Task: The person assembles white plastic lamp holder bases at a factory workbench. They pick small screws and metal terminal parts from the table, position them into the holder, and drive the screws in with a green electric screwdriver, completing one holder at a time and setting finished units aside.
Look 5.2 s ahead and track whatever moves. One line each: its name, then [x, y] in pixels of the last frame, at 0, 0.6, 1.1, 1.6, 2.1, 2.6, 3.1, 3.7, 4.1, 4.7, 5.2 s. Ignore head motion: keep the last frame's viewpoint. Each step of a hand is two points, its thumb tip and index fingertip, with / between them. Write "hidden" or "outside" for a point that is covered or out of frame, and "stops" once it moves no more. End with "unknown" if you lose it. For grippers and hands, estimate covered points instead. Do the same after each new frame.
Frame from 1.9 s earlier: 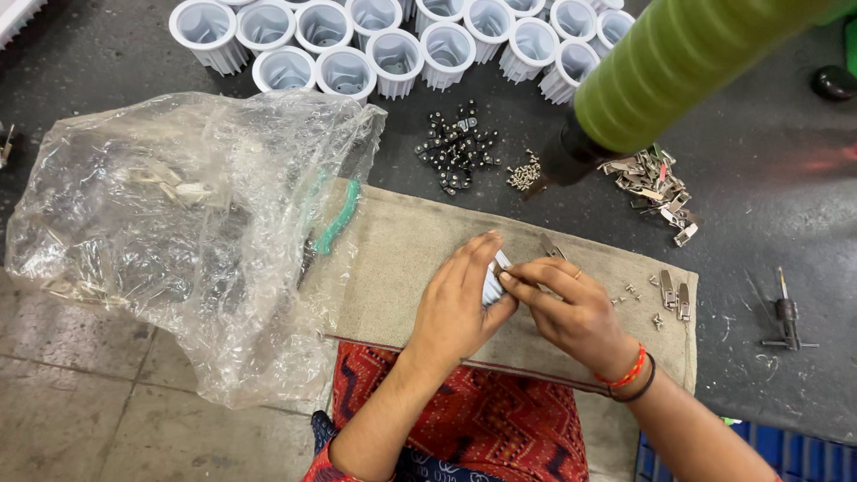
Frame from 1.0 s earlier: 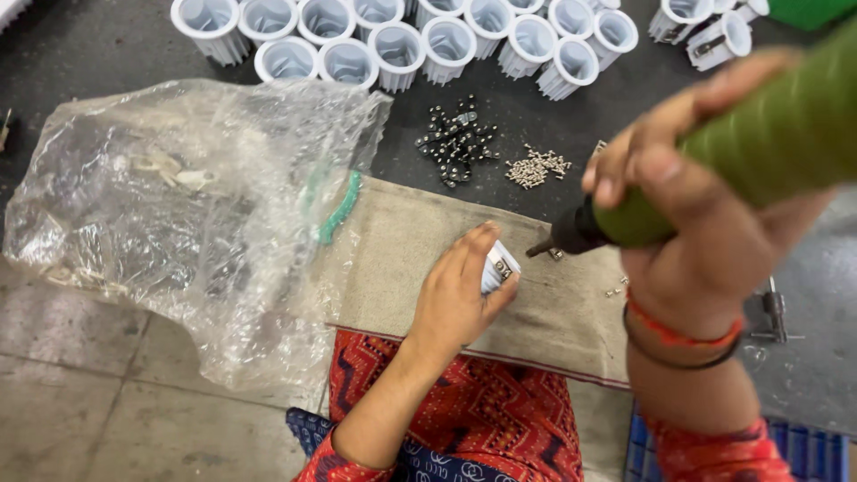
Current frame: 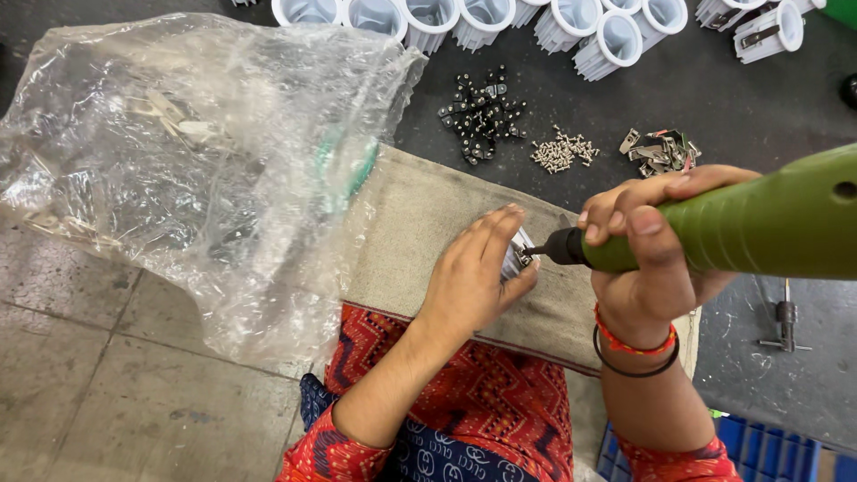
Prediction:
green electric screwdriver: [716, 225] [723, 241] [725, 227] outside outside outside [853, 5] [760, 217] [741, 219] [740, 207] [730, 223]
white plastic lamp holder: [517, 254] [527, 258] [527, 265] [513, 240] [675, 110] [809, 8] [798, 17] [775, 36] stops
white plastic lamp holder: [430, 19] [430, 19] [430, 19] [430, 19] [430, 19] [444, 46] [497, 252] [514, 259] stops
metal spring clip: [521, 254] [527, 257] [526, 262] [529, 237] hidden hidden hidden hidden hidden hidden hidden
left hand: [535, 266]/[518, 210] [539, 266]/[521, 213] [540, 272]/[522, 218] [536, 269]/[536, 197] [542, 142]/[546, 88] [429, 60]/[420, 57] [461, 241]/[480, 207] [513, 291]/[521, 227] [475, 232]/[489, 195] [462, 175]/[460, 164] [468, 160]/[462, 143]
right hand: [647, 207]/[685, 192] [647, 227]/[691, 206] [638, 230]/[678, 203] [579, 251]/[594, 178] [682, 103]/[695, 103] outside outside [664, 209]/[692, 192] [636, 206]/[669, 196] [634, 199]/[669, 183] [635, 210]/[671, 195]

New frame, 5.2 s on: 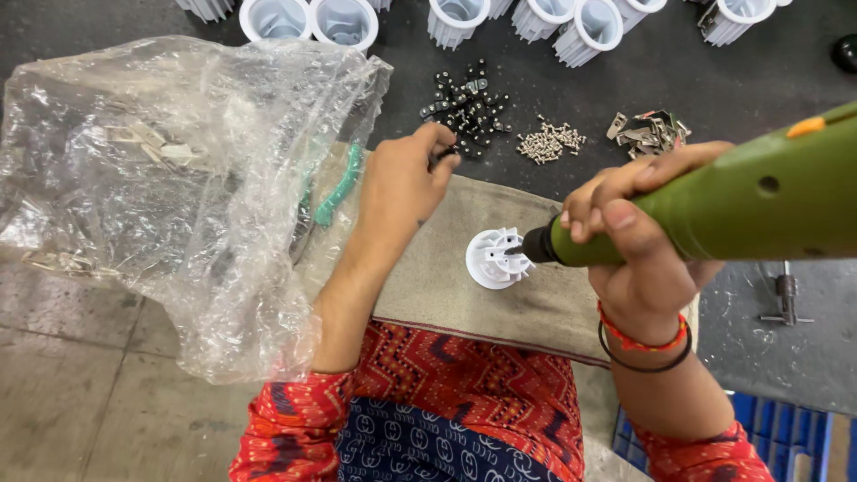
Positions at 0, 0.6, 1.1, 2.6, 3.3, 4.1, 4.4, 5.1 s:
green electric screwdriver: [716, 208] [734, 195] [740, 205] [716, 215] [728, 192] [706, 181] [704, 144] [742, 200]
white plastic lamp holder: [498, 258] [498, 258] [517, 254] [516, 259] [502, 257] [505, 254] [508, 254] [501, 259]
small black terminal piece: [447, 151] [501, 223] [520, 252] [521, 251] [513, 251] [513, 250] [516, 248] hidden
left hand: [454, 159]/[447, 142] [499, 230]/[496, 215] [509, 272]/[514, 254] [511, 264]/[510, 253] [518, 277]/[505, 222] [520, 281]/[501, 220] [525, 279]/[506, 214] [511, 281]/[503, 234]
right hand: [619, 202]/[654, 184] [662, 187]/[697, 172] [671, 194]/[705, 179] [649, 206]/[691, 184] [658, 195]/[695, 173] [624, 192]/[656, 167] [609, 174]/[641, 144] [645, 206]/[677, 184]

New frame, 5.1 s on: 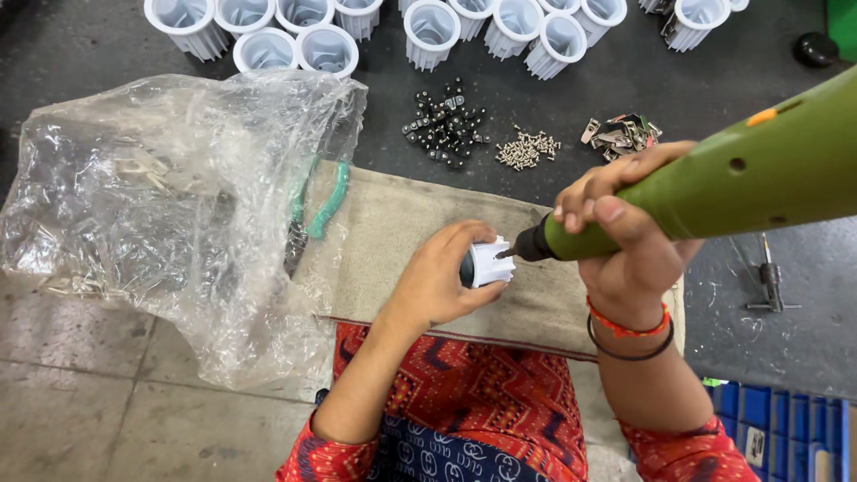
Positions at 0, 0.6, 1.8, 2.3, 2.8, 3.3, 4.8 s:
green electric screwdriver: [703, 190] [703, 134] [719, 76] stops
white plastic lamp holder: [487, 262] [487, 256] [472, 246] [469, 245] [468, 248] [475, 244] [475, 246]
metal spring clip: hidden hidden [538, 211] [479, 242] [476, 240] [479, 245] [485, 231]
left hand: [499, 284]/[489, 238] [507, 270]/[474, 205] [489, 268]/[468, 202] [484, 269]/[469, 202] [485, 265]/[480, 203] [492, 255]/[478, 203] [496, 267]/[481, 205]
right hand: [608, 201]/[636, 178] [569, 192]/[593, 152] [532, 228]/[543, 222] [485, 261]/[492, 238] [481, 259]/[487, 243] [520, 125]/[517, 113] [498, 257]/[486, 245]

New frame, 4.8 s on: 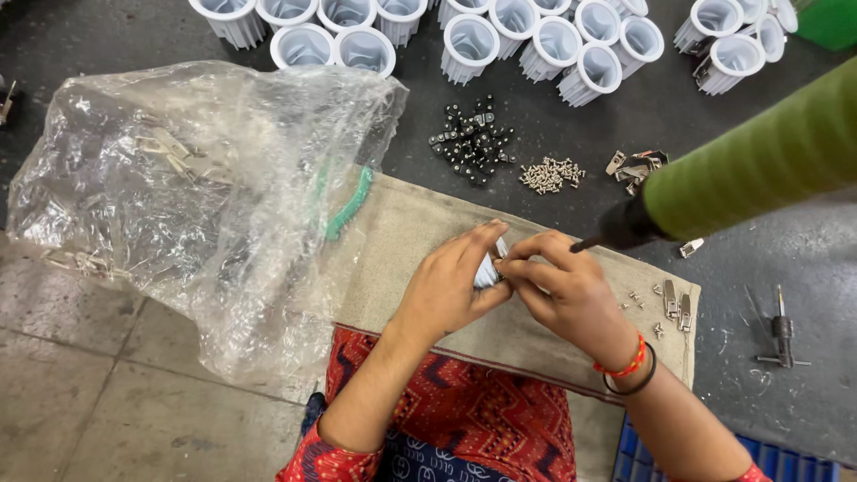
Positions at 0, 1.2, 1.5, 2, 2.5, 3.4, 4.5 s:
green electric screwdriver: [743, 163] [687, 253] [680, 251] [673, 250] [668, 250] [707, 217] [699, 239]
metal spring clip: [501, 252] [503, 265] [503, 266] [504, 267] [508, 269] [478, 281] hidden
left hand: [507, 289]/[500, 224] [514, 281]/[502, 224] [514, 282]/[503, 222] [516, 280]/[504, 222] [518, 282]/[504, 225] [498, 296]/[482, 236] [501, 305]/[489, 240]
right hand: [512, 279]/[503, 266] [643, 238]/[669, 229] [639, 237]/[668, 219] [634, 229]/[663, 215] [608, 237]/[645, 224] [634, 225]/[664, 199] [581, 252]/[609, 229]

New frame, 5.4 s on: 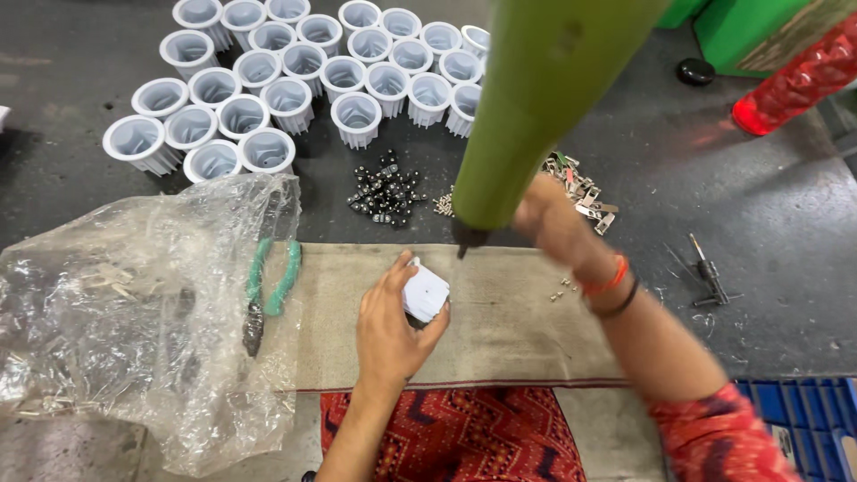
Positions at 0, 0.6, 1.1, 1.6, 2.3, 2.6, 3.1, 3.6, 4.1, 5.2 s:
green electric screwdriver: [536, 100] [536, 100] [536, 100] [536, 100] [536, 100] [536, 100] [536, 100] [536, 100] [574, 186] [567, 232]
white plastic lamp holder: [424, 293] [421, 294] [412, 295] [408, 292] [411, 294] [409, 294] [402, 299] stops
metal spring clip: hidden [516, 162] [429, 287] [426, 283] [434, 294] [435, 295] [432, 284] [439, 289] [440, 290] [446, 292]
left hand: [442, 304]/[411, 267] [445, 306]/[412, 256] [444, 308]/[411, 258] [448, 310]/[411, 253] [446, 302]/[421, 257] [447, 302]/[424, 258] [448, 303]/[425, 256] [453, 299]/[426, 253] [453, 297]/[426, 254] [459, 302]/[429, 254]
right hand: [507, 210]/[486, 198] [514, 170]/[517, 163] [435, 301]/[436, 281] [433, 296]/[436, 278] [506, 204]/[492, 200] [486, 216]/[479, 207] [448, 300]/[438, 290] [464, 227]/[454, 221] [503, 192]/[530, 164] [519, 230]/[549, 180]

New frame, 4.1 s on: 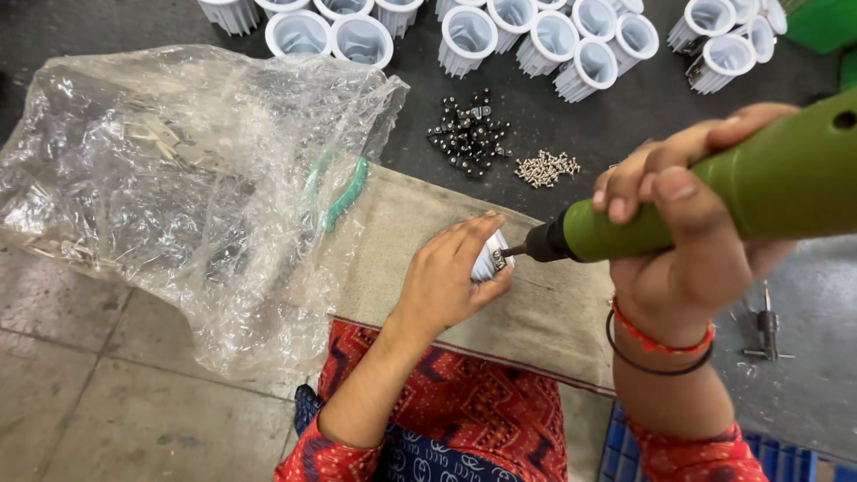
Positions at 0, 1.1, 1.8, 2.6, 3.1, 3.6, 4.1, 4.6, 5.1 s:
green electric screwdriver: [716, 194] [680, 238] [695, 214] outside outside outside outside [687, 40] [730, 185]
white plastic lamp holder: [490, 257] [498, 262] [498, 263] [669, 131] [751, 95] stops
white plastic lamp holder: [466, 40] [466, 40] [466, 40] [466, 40] [466, 40] [466, 40] [462, 53] [463, 248] [496, 264]
left hand: [507, 269]/[498, 215] [513, 276]/[501, 217] [513, 278]/[500, 223] [531, 282]/[545, 258] outside unknown
right hand: [668, 177]/[715, 154] [647, 225]/[710, 180] [654, 226]/[705, 174] [643, 138]/[707, 113] [726, 86]/[782, 60] [560, 292]/[567, 263] [563, 279]/[557, 269] [805, 15]/[788, 31] [680, 180]/[714, 153]

